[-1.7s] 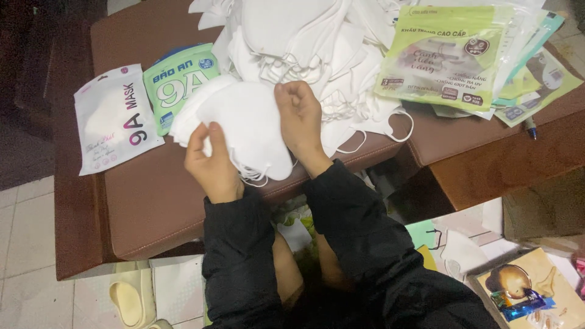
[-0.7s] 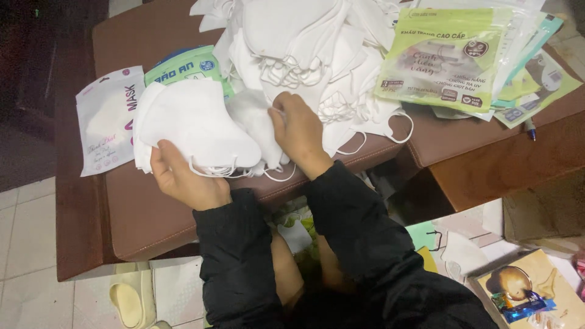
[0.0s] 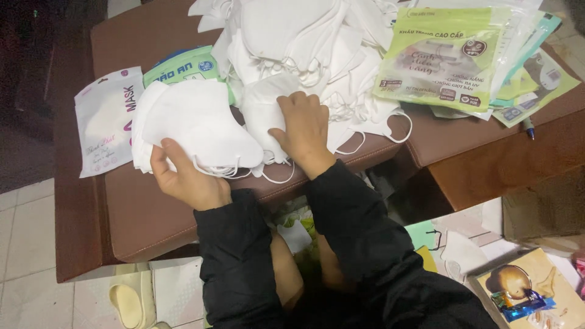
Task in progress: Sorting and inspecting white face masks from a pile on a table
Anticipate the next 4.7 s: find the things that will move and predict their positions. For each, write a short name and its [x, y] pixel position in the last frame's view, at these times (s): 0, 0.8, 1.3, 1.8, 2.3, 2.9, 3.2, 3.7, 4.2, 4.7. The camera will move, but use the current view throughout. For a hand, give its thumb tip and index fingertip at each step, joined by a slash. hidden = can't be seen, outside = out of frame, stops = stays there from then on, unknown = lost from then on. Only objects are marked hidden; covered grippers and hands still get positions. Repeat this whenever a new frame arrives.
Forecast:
stack of white face masks: [189, 125] [207, 127] [238, 144] [217, 133] [213, 133] [209, 131] [240, 137] [209, 129] [202, 130] [198, 127]
white face mask: [267, 110] [282, 98] [247, 142] hidden hidden hidden hidden hidden hidden hidden
white face mask: hidden hidden hidden [279, 117] [277, 117] [254, 127] [250, 140] hidden hidden hidden
left hand: [166, 136]/[163, 138] [199, 136]/[192, 124] [236, 124]/[235, 124] [198, 125]/[195, 123] [197, 126]/[195, 123] [204, 122]/[208, 120] [222, 119]/[232, 119] [189, 131]/[186, 127] [183, 131]/[181, 126] [180, 134]/[168, 130]
right hand: [275, 132]/[280, 102] [289, 88]/[296, 85] [249, 121]/[255, 116] [292, 118]/[294, 96] [292, 119]/[295, 112] [269, 107]/[280, 98] [256, 121]/[265, 113] [281, 122]/[288, 84] [284, 113]/[285, 106] [285, 117]/[285, 106]

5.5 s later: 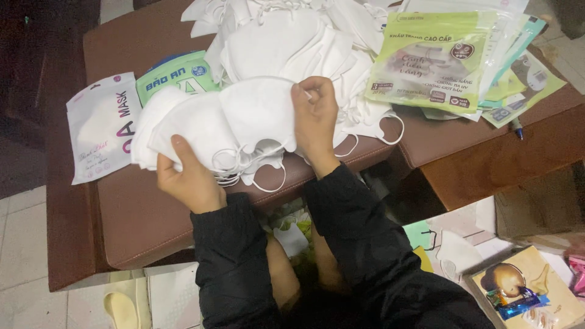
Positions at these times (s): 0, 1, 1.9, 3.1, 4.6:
stack of white face masks: [187, 133] [184, 132] [172, 137] [178, 135] [243, 138]
left hand: [176, 138]/[172, 131] [167, 137]/[157, 132] [153, 145]/[141, 142] [150, 141]/[151, 136] [203, 129]/[219, 114]
right hand: [299, 86]/[305, 84] [282, 134]/[281, 103] [269, 129]/[267, 123] [260, 150]/[257, 117] [258, 132]/[260, 100]

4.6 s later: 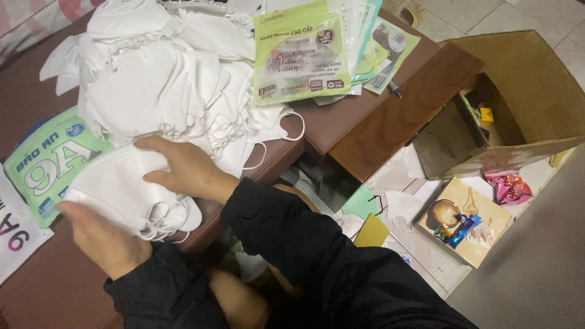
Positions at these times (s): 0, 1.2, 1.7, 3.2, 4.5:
stack of white face masks: [128, 192] [78, 188] [37, 220] [40, 209] [79, 199]
white face mask: hidden hidden [144, 191] [124, 172] [93, 198]
left hand: [59, 207]/[87, 178] [79, 205]/[62, 196] [18, 238]/[11, 227] [13, 222]/[56, 204] [57, 208]/[17, 217]
right hand: [148, 178]/[136, 145] [137, 144]/[134, 124] [146, 163]/[141, 148] [148, 131]/[151, 126] [151, 180]/[150, 143]

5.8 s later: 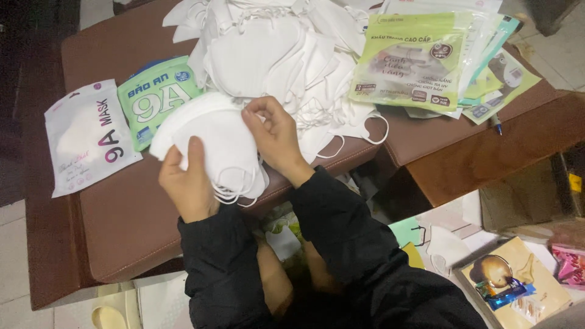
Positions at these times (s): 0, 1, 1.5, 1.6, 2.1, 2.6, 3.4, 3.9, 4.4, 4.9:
stack of white face masks: [206, 144] [175, 140] [173, 141] [172, 142] [202, 138] [166, 141] [149, 142] [186, 142] [140, 154] [148, 157]
white face mask: hidden [238, 131] [243, 103] [243, 104] [216, 132] hidden hidden hidden hidden hidden
white face mask: hidden hidden hidden hidden hidden [237, 142] [227, 122] [209, 133] hidden hidden
white face mask: hidden hidden hidden hidden hidden hidden hidden hidden [224, 149] [237, 65]
left hand: [196, 137]/[194, 133] [166, 153]/[155, 143] [149, 150]/[155, 141] [148, 151]/[156, 140] [159, 147]/[191, 127] [152, 155]/[115, 153] [139, 158]/[129, 152] [150, 139]/[171, 129] [109, 157]/[105, 151] [121, 170]/[113, 159]
right hand: [247, 110]/[250, 108] [253, 114]/[254, 110] [276, 90]/[277, 90] [276, 90]/[277, 90] [252, 103]/[253, 101] [241, 132]/[247, 116] [256, 102]/[260, 99] [253, 103]/[254, 100] [222, 169]/[235, 118] [246, 75]/[274, 24]

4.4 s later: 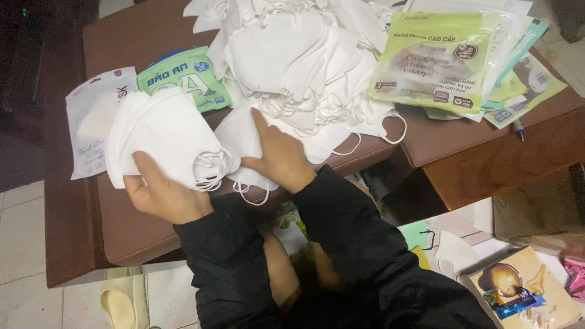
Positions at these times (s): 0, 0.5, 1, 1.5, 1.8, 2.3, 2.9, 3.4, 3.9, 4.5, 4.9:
stack of white face masks: [165, 142] [170, 145] [215, 150] [231, 138] [236, 143] [234, 136] [239, 139] [239, 140] [242, 142] [247, 132] [215, 130]
white face mask: [242, 142] [262, 58] [305, 23] stops
left hand: [135, 143]/[131, 138] [145, 157]/[137, 146] [190, 147]/[158, 138] [183, 135]/[207, 142] [194, 133]/[211, 137] [194, 135]/[201, 132] [210, 137]/[216, 138] [223, 140]/[219, 152] [223, 143]/[227, 145] [256, 149]/[240, 132] [199, 134]/[196, 118]
right hand: [240, 161]/[255, 112] [272, 68]/[304, 17] [242, 129]/[219, 106] [248, 151]/[256, 137] [248, 169]/[241, 116] [246, 161]/[247, 105] [240, 157]/[243, 95] [249, 163]/[242, 96] [250, 156]/[245, 93] [250, 151]/[255, 88] [269, 105]/[268, 87]

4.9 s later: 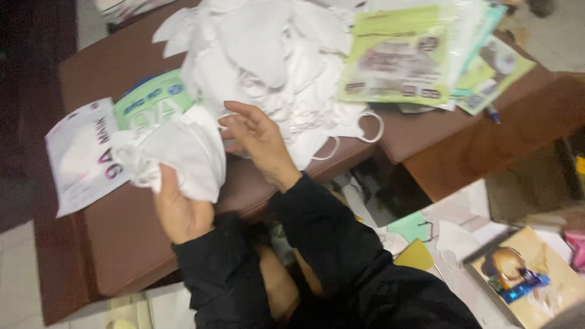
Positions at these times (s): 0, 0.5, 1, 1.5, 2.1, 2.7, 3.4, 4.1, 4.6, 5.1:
left hand: [164, 160]/[161, 144] [164, 157]/[170, 138] [164, 162]/[174, 144] [162, 164]/[169, 147] [166, 163]/[173, 146] stops
right hand: [229, 123]/[229, 105] [216, 140]/[212, 122] [213, 139]/[207, 120] [213, 143]/[206, 131] [216, 141]/[207, 129] [207, 152]/[202, 135] [212, 148]/[201, 138] [212, 149]/[201, 135] [212, 154]/[209, 132] [205, 157]/[200, 139]

